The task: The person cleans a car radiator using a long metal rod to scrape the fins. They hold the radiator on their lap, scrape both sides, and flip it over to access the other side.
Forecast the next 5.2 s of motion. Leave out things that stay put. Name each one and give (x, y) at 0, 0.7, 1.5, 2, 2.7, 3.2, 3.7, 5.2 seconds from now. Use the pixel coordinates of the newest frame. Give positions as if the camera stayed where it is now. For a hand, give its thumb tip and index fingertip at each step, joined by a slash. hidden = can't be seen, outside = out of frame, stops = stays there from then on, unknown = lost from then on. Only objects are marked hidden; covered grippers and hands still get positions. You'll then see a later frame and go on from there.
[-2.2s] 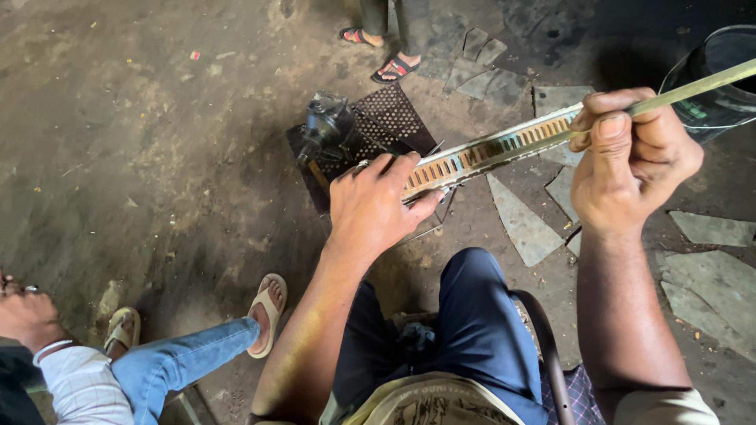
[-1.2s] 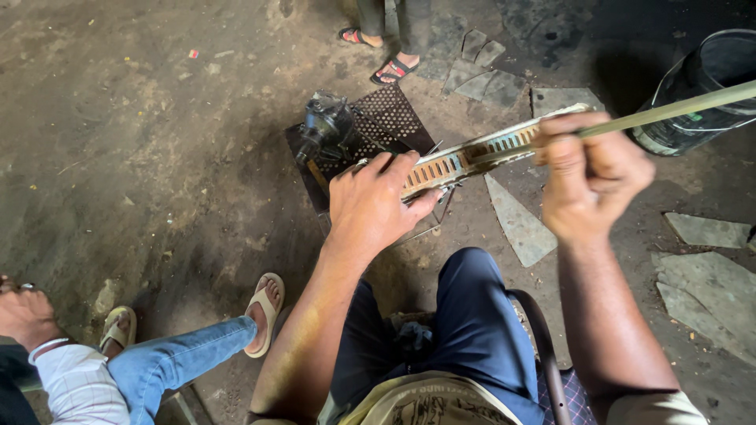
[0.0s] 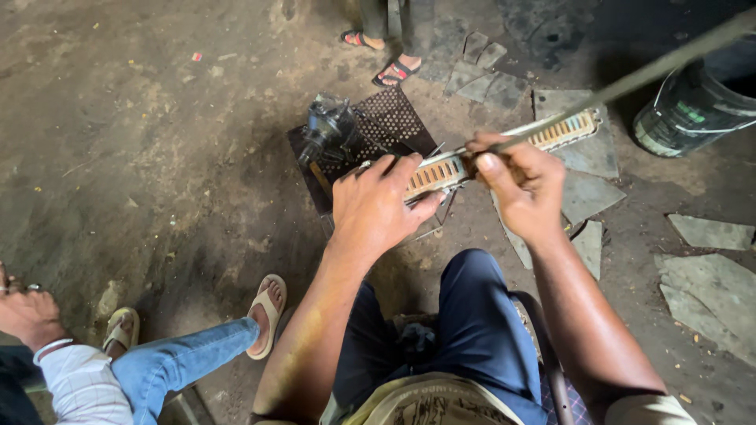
long flat metal rod with red band: (579, 106) (515, 148) (491, 154) (568, 96) (526, 134) (502, 149) (543, 124) (510, 145)
right hand: (485, 157)/(479, 141) (479, 163)/(478, 154) (469, 166)/(467, 153) (546, 107)/(545, 105) (511, 136)/(506, 134) (487, 149)/(481, 150) (528, 123)/(516, 123) (492, 147)/(485, 145)

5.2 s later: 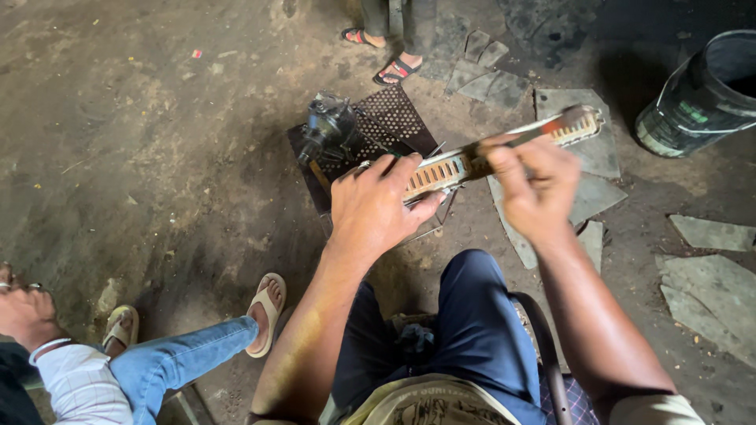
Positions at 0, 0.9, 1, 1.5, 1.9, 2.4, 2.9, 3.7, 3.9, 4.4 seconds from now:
car radiator core: (472, 161) (475, 162) (470, 162) (477, 169) (478, 180) (474, 187) (486, 186) stops
long flat metal rod with red band: (510, 143) (538, 129) (497, 143) (506, 152) (516, 170) (512, 184) (557, 185) (512, 188) (561, 172) (515, 192)
left hand: (440, 196)/(417, 156) (440, 197)/(417, 157) (437, 196)/(416, 157) (411, 219)/(379, 173) (413, 238)/(378, 193) (405, 239)/(365, 195) stops
right hand: (492, 145)/(485, 144) (516, 130)/(506, 135) (483, 145)/(477, 141) (482, 156)/(478, 158) (488, 168)/(485, 165) (481, 183)/(481, 175) (550, 181)/(537, 186) (485, 191)/(483, 184) (552, 171)/(539, 177) (492, 193)/(486, 188)

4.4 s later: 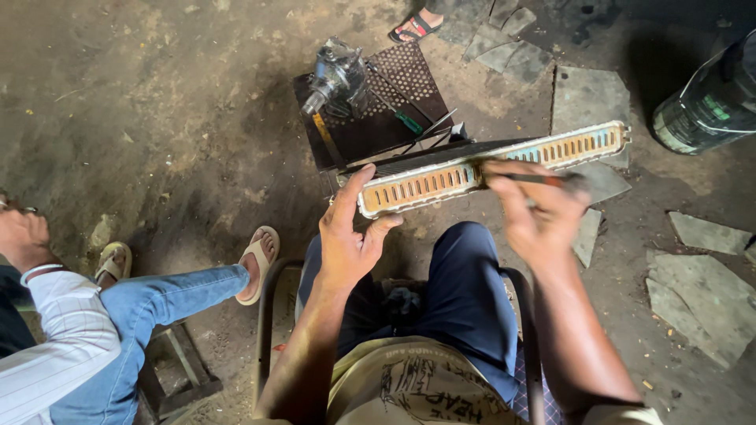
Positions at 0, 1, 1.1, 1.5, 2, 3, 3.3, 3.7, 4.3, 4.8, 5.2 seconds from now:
long flat metal rod with red band: (520, 177) (512, 167) (511, 166) (638, 160) (511, 161) (526, 160) (515, 158) (674, 162) (607, 165) (665, 174) (673, 164)
right hand: (497, 176)/(491, 171) (486, 166)/(485, 161) (483, 163)/(484, 159) (632, 153)/(623, 143) (489, 162)/(487, 157) (504, 164)/(502, 156) (485, 164)/(488, 157) (755, 155)/(746, 137) (482, 173)/(485, 154) (683, 185)/(683, 163) outside/(717, 167)

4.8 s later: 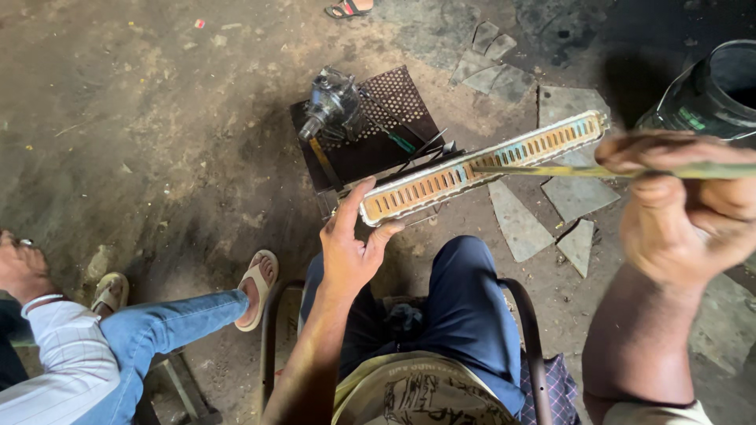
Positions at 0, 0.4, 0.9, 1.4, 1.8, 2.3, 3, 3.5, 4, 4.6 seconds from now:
long flat metal rod with red band: (638, 171) (648, 164) (650, 162) (651, 161) (621, 153) (590, 138) (553, 155) (543, 152) (523, 145) (586, 102)
left hand: (403, 223)/(369, 179) (403, 222)/(368, 179) (405, 224)/(369, 179) (404, 225)/(370, 181) (404, 223)/(369, 180) (405, 222)/(371, 181) (405, 221)/(370, 177) (401, 215)/(371, 174) (472, 192)/(467, 157) (562, 136)/(558, 111)
right hand: (652, 178)/(651, 159) (728, 178)/(687, 165) (728, 170)/(703, 146) (732, 169)/(710, 144) (656, 152)/(653, 130) (482, 164)/(491, 152) (506, 154)/(506, 152) (523, 132)/(519, 113) (485, 124)/(503, 136) (482, 141)/(496, 127)

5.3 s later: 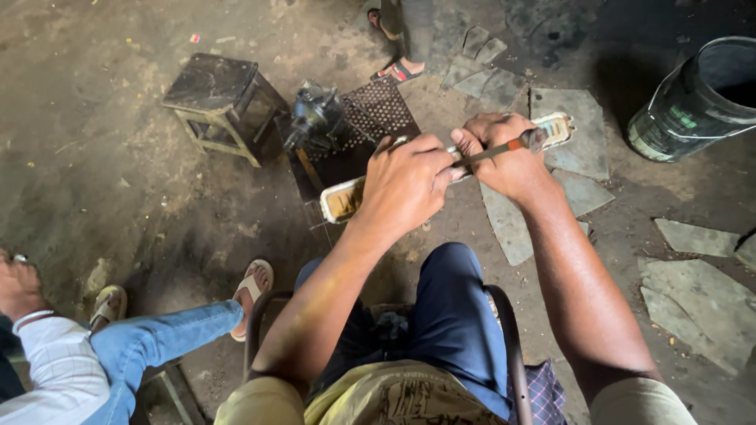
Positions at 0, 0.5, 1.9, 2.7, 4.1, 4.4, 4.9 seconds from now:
long flat metal rod with red band: (484, 155) (487, 152) (504, 151) (482, 165) (460, 170) (490, 153) (484, 163)
left hand: (451, 173)/(448, 168) (480, 172)/(477, 146) (441, 201)/(425, 156) (443, 199)/(424, 162) (440, 200)/(422, 166) stops
right hand: (452, 132)/(472, 143) (453, 133)/(473, 143) (583, 173)/(536, 107) (525, 137)/(494, 163) (460, 179)/(464, 151) (487, 146)/(498, 116) (485, 160)/(498, 143)

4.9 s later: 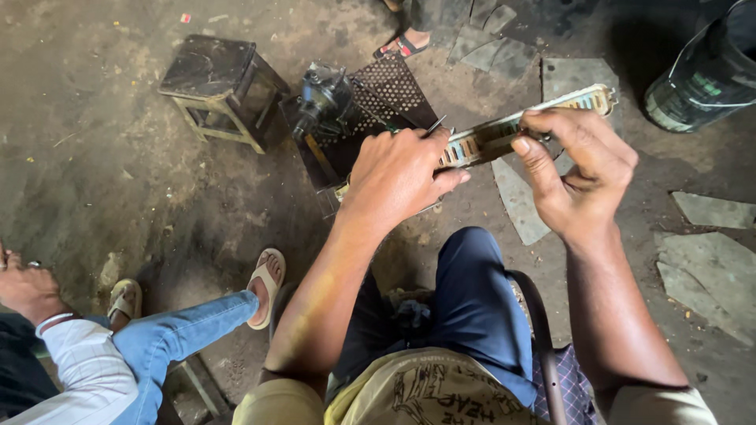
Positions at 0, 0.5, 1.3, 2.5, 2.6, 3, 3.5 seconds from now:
car radiator core: (478, 144) (480, 144) (481, 141) (465, 136) (461, 136) (442, 133) (431, 139)
long flat metal rod with red band: (514, 139) (523, 129) (488, 136) (473, 127) (455, 125) (421, 120) (413, 111)
left hand: (464, 180)/(440, 148) (467, 181)/(443, 143) (472, 175)/(445, 139) (424, 176)/(420, 126) (417, 175)/(413, 119) (400, 162)/(397, 111) (394, 157)/(389, 103)
right hand: (519, 137)/(534, 116) (538, 119)/(549, 98) (485, 138)/(489, 126) (480, 131)/(478, 111) (463, 127)/(458, 109) (429, 124)/(421, 103) (420, 118)/(410, 93)

